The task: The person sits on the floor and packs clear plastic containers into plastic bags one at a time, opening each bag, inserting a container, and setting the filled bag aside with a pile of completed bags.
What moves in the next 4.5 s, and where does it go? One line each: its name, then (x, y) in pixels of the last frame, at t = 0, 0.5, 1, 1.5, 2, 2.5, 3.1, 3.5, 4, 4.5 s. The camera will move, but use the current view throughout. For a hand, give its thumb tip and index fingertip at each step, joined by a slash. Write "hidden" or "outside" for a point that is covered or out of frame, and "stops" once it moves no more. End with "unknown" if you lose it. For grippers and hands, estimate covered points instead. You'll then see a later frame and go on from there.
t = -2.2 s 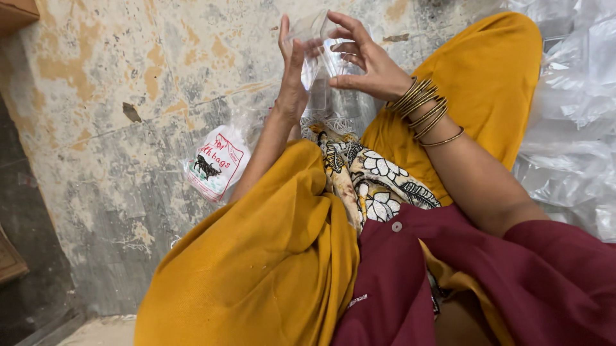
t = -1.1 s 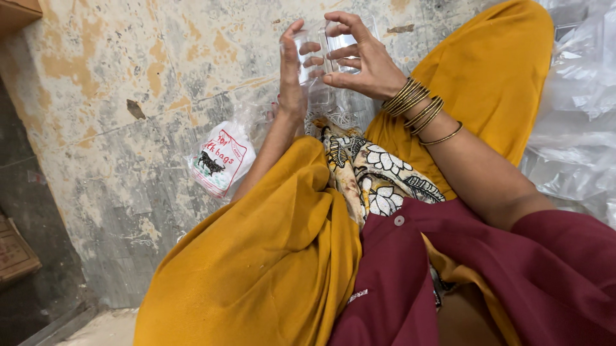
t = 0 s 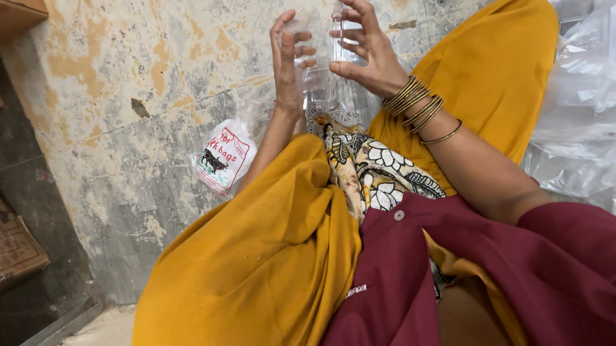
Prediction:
clear plastic container: (322, 40) (318, 53) (316, 56) (313, 55) (313, 47) (313, 52) (315, 55) (312, 55) (313, 53) (308, 61)
left hand: (288, 43)/(290, 15) (289, 47)/(301, 22) (284, 47)/(299, 24) (296, 51)/(293, 27) (295, 47)/(296, 14) (313, 51)/(294, 21) (288, 49)/(296, 26) (288, 49)/(295, 26) (289, 50)/(293, 28) (313, 65)/(289, 39)
right hand: (326, 74)/(341, 4) (323, 85)/(328, 18) (321, 88)/(326, 21) (323, 91)/(322, 23) (326, 88)/(333, 15) (327, 90)/(334, 47) (321, 89)/(325, 19) (320, 88)/(322, 21) (319, 84)/(323, 18) (318, 98)/(318, 31)

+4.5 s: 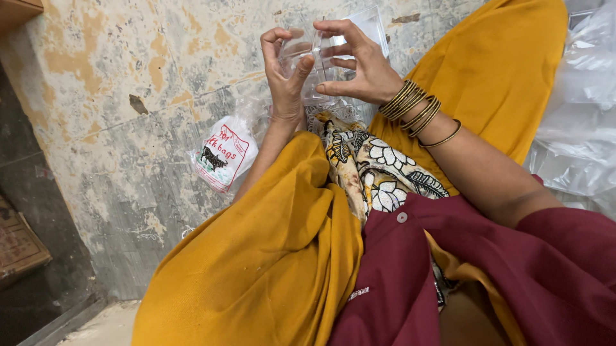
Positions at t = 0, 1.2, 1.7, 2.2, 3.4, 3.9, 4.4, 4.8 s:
clear plastic container: (308, 58) (319, 42) (360, 28) (361, 13) (363, 34) stops
clear plastic container: (324, 102) (324, 102) (324, 75) (364, 36) (369, 46) stops
red-printed packet of plastic bags: (224, 153) (224, 153) (224, 153) (224, 153) (248, 128) (278, 86) (281, 83) (274, 93)
left hand: (313, 61)/(288, 34) (281, 41)/(284, 3) (323, 101)/(315, 40) (380, 40)/outside (228, 129)/(227, 129) (242, 83)/(225, 65) (266, 106)/(248, 87) (254, 113)/(242, 92)
right hand: (319, 95)/(318, 26) (344, 41)/outside (384, 4)/(398, 3) outside (286, 101)/(276, 108) (317, 84)/(308, 78) (320, 76)/(315, 52) (317, 83)/(310, 69)

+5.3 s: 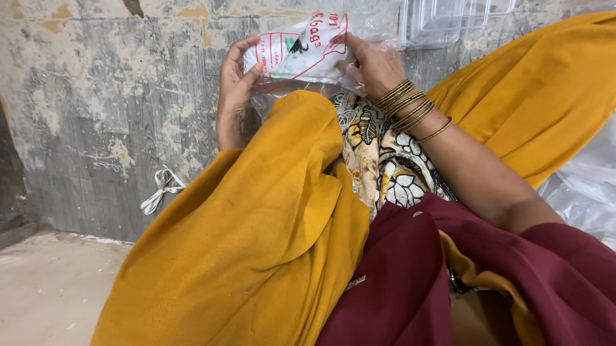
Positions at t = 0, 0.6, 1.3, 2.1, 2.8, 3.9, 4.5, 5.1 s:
clear plastic container: (468, 12) (468, 12) (468, 12) (468, 12) (468, 12) outside outside outside
red-printed packet of plastic bags: (300, 50) (298, 49) (297, 50) (297, 47) (263, 61) (259, 72) stops
clear plastic bag: hidden hidden hidden hidden (383, 30) (353, 12) (353, 42) (409, 42)
left hand: (264, 65)/(257, 37) (260, 62)/(256, 38) (263, 61)/(256, 42) (332, 74)/(306, 7) (258, 74)/(241, 51) outside (350, 16)/(359, 23) (392, 8)/(409, 23)
right hand: (342, 65)/(341, 42) (335, 65)/(342, 66) (329, 69)/(339, 45) (339, 51)/(338, 49) (472, 35)/(455, 42) (402, 27)/outside (470, 5)/outside outside/(439, 12)

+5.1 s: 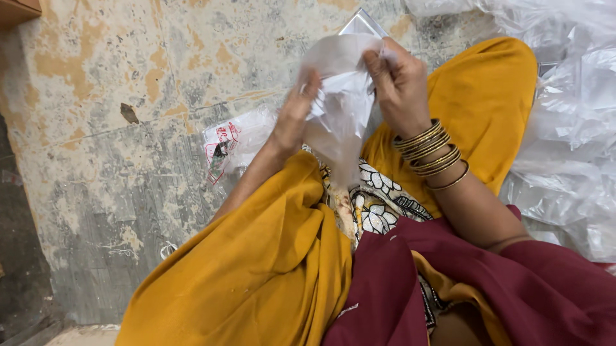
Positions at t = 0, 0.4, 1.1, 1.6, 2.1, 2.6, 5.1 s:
clear plastic bag: (340, 96) (307, 103) (309, 109) (309, 108) (310, 113) (356, 125) (324, 128)
left hand: (317, 77)/(339, 82) (287, 58)/(290, 79) (274, 65)/(285, 90) (297, 67)/(296, 84) (300, 71)/(307, 76) (329, 110)/(338, 109) (297, 85)/(305, 76)
right hand: (359, 58)/(355, 70) (298, 66)/(311, 69) (334, 74)/(314, 56) (312, 92)/(320, 62) (320, 79)/(328, 79) (421, 55)/(407, 49) outside

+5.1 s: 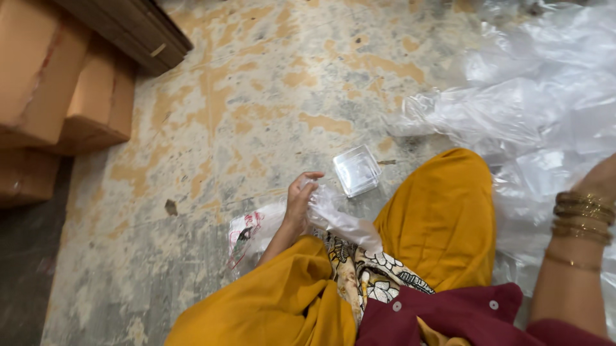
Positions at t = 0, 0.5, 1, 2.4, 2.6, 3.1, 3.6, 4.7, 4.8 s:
clear plastic container: (357, 170) (357, 170) (357, 170) (357, 170) (357, 170) (355, 167) (353, 169) (348, 184) (348, 185)
clear plastic bag: (337, 216) (338, 213) (339, 212) (352, 223) (366, 196) (354, 198) (355, 201) stops
left hand: (315, 183)/(322, 176) (329, 179)/(340, 175) (327, 176)/(331, 182) (347, 203)/(355, 202) (349, 189)/(352, 186) (353, 169)/(340, 149) (356, 172)/(340, 151) (339, 168)/(336, 175) (339, 168)/(334, 175)
right hand: outside/(605, 142) (335, 196)/(343, 165) (345, 183)/(343, 186) (385, 164)/(383, 174) (392, 171)/(390, 160) (381, 176)/(376, 166) (380, 178)/(378, 170) (367, 172)/(362, 168) (365, 175)/(360, 172)

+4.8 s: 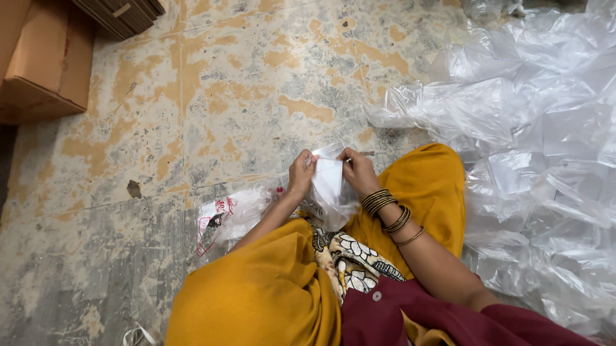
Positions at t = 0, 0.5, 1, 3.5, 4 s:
red-printed packet of plastic bags: (228, 217) (228, 217) (228, 217) (202, 225) (197, 234)
left hand: (317, 155)/(312, 162) (314, 153)/(312, 157) (313, 147)/(312, 144) (244, 196)/(229, 185) (228, 188)/(226, 185)
right hand: (343, 164)/(338, 160) (340, 166)/(331, 156) (350, 158)/(337, 146) (250, 155)/(251, 149) (252, 211)/(258, 198)

